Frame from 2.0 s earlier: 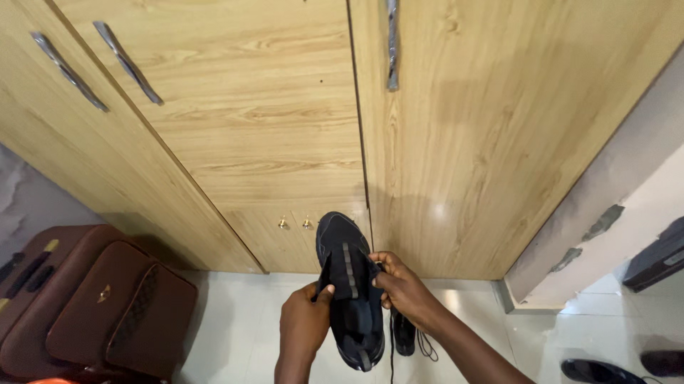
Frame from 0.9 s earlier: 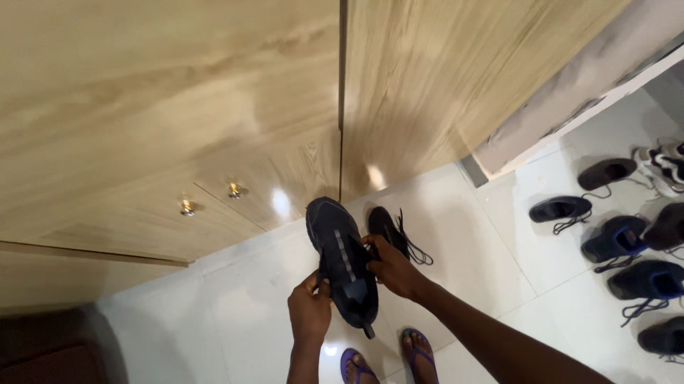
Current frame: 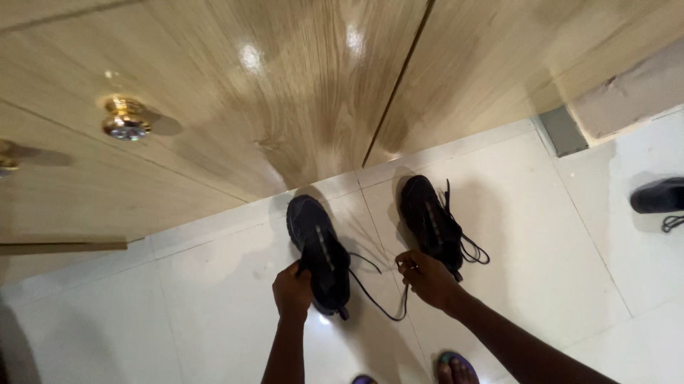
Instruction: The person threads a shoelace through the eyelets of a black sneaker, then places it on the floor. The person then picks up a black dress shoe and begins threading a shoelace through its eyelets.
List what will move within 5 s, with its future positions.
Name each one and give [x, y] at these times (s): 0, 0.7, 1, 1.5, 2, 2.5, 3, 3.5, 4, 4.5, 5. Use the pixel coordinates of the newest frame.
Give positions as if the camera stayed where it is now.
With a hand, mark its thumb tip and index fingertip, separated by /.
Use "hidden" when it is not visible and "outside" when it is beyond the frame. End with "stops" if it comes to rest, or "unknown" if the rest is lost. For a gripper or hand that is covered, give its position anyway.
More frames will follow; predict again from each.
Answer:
black sneaker: [320, 254] [301, 254] [301, 254] [301, 254] [301, 254] [301, 254] [301, 254] [301, 254] [301, 254] [301, 254] hidden
black sneaker shoelace: [387, 313] [373, 294] [365, 283] [370, 276] [359, 280] [342, 272] [309, 223] [295, 238] [296, 223] stops
left hand: [306, 271]/[305, 259] [354, 270]/[344, 253] [381, 289]/[400, 290] [360, 286]/[343, 274] [354, 260]/[354, 261] [344, 255]/[349, 257] [322, 223]/[319, 219] [313, 274]/[313, 274] [313, 292]/[315, 280] [263, 56]/[303, 94] unknown
right hand: [403, 272]/[399, 264] [370, 259]/[359, 249] [385, 261]/[371, 249] [383, 285]/[380, 269] [356, 278]/[355, 262] [354, 277]/[349, 251] [324, 254]/[323, 225] [323, 286]/[319, 265] [340, 289]/[329, 263] unknown

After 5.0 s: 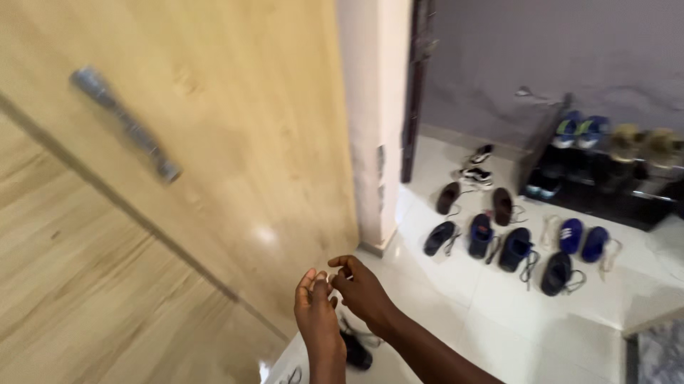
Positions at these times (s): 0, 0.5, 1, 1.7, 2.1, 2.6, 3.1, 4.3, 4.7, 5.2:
left hand: [321, 277]/[316, 271] [489, 235]/[474, 227] [650, 228]/[622, 220] outside/[683, 165] outside/[683, 162] outside/[681, 165] [632, 194]/[621, 196] [570, 262]/[567, 263] [562, 276]/[558, 275] [560, 276]/[554, 274]
right hand: [334, 280]/[331, 268] [503, 242]/[492, 232] [666, 242]/[646, 233] outside outside outside [660, 184]/[657, 181] [580, 263]/[578, 263] [565, 281]/[564, 280] [567, 290]/[565, 290]

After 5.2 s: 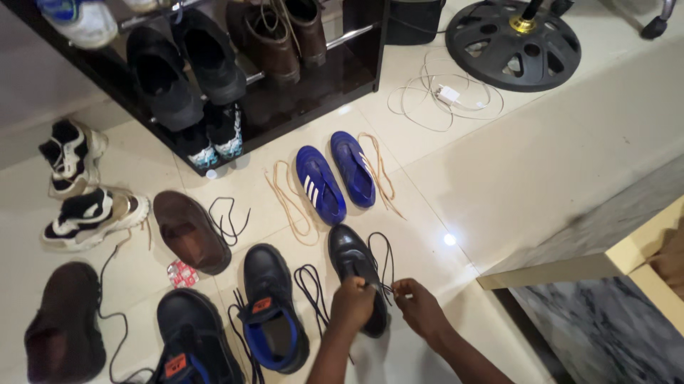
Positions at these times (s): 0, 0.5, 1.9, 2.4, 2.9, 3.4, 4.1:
thin black shoelace: [383, 263] [380, 265] [415, 269] [417, 283] [437, 325] [421, 328] [440, 284]
left hand: [374, 286]/[364, 283] [370, 249]/[366, 263] [350, 222]/[353, 205] [354, 210]/[362, 197] [400, 225]/[414, 223] [361, 253]/[356, 263] [359, 253]/[356, 260]
right hand: [399, 297]/[395, 291] [386, 292]/[392, 280] [460, 260]/[455, 266] [442, 298]/[440, 306] [407, 217]/[398, 210] [379, 238]/[376, 236] [372, 254]/[373, 255]

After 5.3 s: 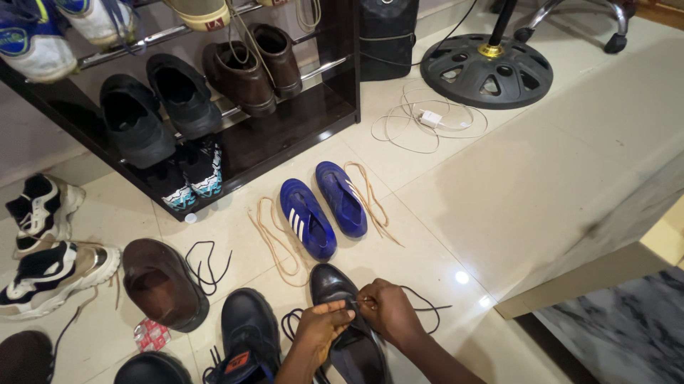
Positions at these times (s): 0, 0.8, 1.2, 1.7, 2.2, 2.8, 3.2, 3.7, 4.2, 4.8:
thin black shoelace: [424, 308] [419, 303] [419, 303] [424, 303] [420, 308] [417, 310] [419, 312] [417, 310] [413, 300] [414, 299]
left hand: [350, 313]/[347, 304] [343, 305]/[349, 299] [344, 304]/[350, 300] [339, 317]/[341, 309] [336, 311]/[338, 300] [338, 312]/[342, 297] stops
right hand: [361, 306]/[361, 301] [358, 298]/[357, 294] [356, 300]/[354, 297] [360, 304]/[355, 295] [348, 308]/[344, 296] [345, 307]/[352, 301] [345, 307]/[353, 301] [348, 306]/[352, 298] [342, 306]/[347, 299] [348, 302]/[349, 300]

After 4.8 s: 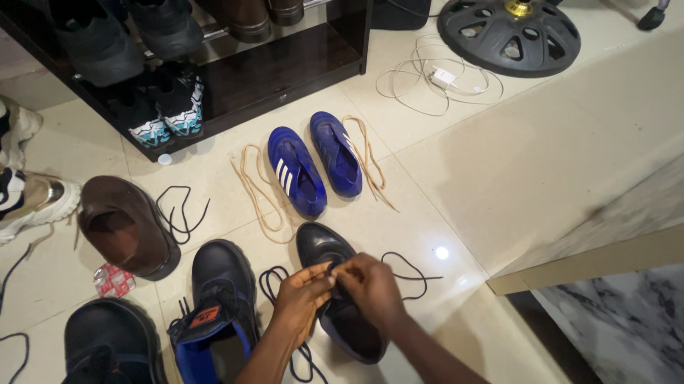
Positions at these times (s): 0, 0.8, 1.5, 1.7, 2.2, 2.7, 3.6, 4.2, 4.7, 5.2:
black dress shoe: [340, 295] [340, 297] [338, 304] [337, 304] [334, 305] [355, 289] [368, 300] [361, 295] stops
thin black shoelace: [409, 277] [410, 278] [411, 283] [413, 282] [405, 281] [330, 267] [401, 282] [393, 272] [391, 261] [426, 268]
left hand: [330, 280]/[334, 267] [332, 283]/[333, 272] [337, 276]/[341, 274] [333, 276]/[332, 270] [336, 276]/[334, 273] [299, 275]/[292, 277] [366, 312]/[345, 273] [337, 292]/[323, 271] [345, 284]/[329, 260] [329, 270]/[332, 272]
right hand: [338, 273]/[339, 270] [340, 276]/[345, 270] [344, 279]/[345, 270] [342, 293]/[354, 261] [343, 292]/[352, 282] [371, 277]/[384, 281] [372, 169]/[354, 179] [340, 194]/[323, 213] [375, 209]/[368, 204] [361, 231]/[355, 232]

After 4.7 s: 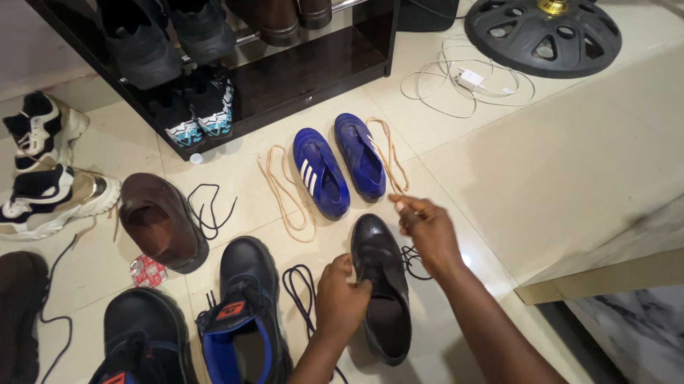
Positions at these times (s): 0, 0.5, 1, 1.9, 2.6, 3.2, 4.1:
thin black shoelace: [410, 257] [446, 265] [426, 262] [425, 262] [434, 265] [405, 260] [397, 267]
left hand: [363, 278]/[347, 254] [347, 264]/[350, 265] [341, 267]/[349, 269] [345, 266]/[352, 266] [343, 266]/[347, 266] [352, 267]/[359, 253] [355, 275]/[351, 262]
right hand: [396, 204]/[388, 199] [381, 226]/[375, 227] [358, 267]/[364, 252] [356, 268]/[367, 259] [371, 249]/[380, 240] [396, 211]/[396, 196] [387, 219]/[376, 219]

